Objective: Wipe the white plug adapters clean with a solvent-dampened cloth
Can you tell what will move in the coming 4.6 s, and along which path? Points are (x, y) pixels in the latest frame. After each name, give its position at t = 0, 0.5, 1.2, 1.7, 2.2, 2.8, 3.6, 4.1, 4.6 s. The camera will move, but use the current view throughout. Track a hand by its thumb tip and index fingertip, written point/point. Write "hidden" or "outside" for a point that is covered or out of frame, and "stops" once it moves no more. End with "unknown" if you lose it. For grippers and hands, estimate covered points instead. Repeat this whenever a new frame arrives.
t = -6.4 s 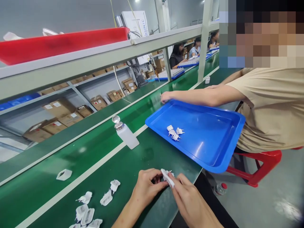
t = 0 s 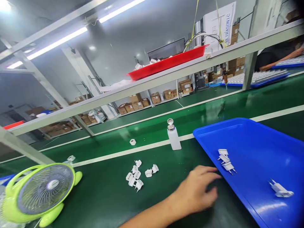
white cloth: hidden hidden (202, 164) (211, 147) (211, 148) (214, 149) (217, 191) (233, 211) outside
solvent bottle with metal cap: (173, 136) (173, 136) (179, 132) (186, 134) (188, 134) (190, 139) (182, 136) stops
white plug adapter: (155, 168) (155, 168) (155, 168) hidden hidden hidden hidden (163, 163) (203, 194)
left hand: (218, 192)/(226, 180) (181, 148)/(165, 136) (181, 137)/(177, 131) (182, 136)/(191, 130) (185, 135)/(195, 132) (185, 143)/(192, 135) (177, 149)/(172, 136) (166, 159)/(164, 167) (200, 190)/(197, 190)

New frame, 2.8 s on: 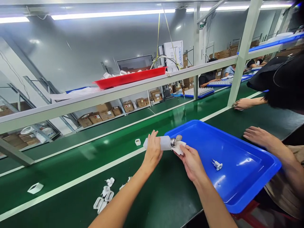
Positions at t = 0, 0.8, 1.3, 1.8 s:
white cloth: (179, 148) (185, 182) (196, 195) (209, 210)
solvent bottle with metal cap: (161, 143) (155, 142) stops
white plug adapter: hidden hidden (139, 174) (176, 191)
left hand: (158, 148)/(163, 139) (152, 156)/(146, 144) (142, 169)/(140, 178) (173, 188)/(172, 190)
right hand: (179, 142)/(176, 142) (187, 180)/(185, 179) unknown

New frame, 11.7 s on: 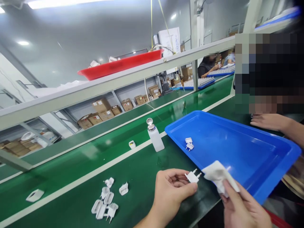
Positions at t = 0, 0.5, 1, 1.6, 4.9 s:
white cloth: (219, 176) (196, 180) (178, 183) (166, 191) (170, 191)
white plug adapter: (192, 177) (208, 154) (208, 154) (208, 154) hidden
white plug adapter: (124, 189) (124, 189) (157, 190) (166, 189) (201, 158)
white plug adapter: (112, 210) (112, 210) (112, 210) (112, 210) (142, 206)
left hand: (202, 185)/(195, 176) (176, 176)/(178, 156) (153, 197)/(160, 184) (162, 195)/(168, 194) (136, 205)/(139, 207)

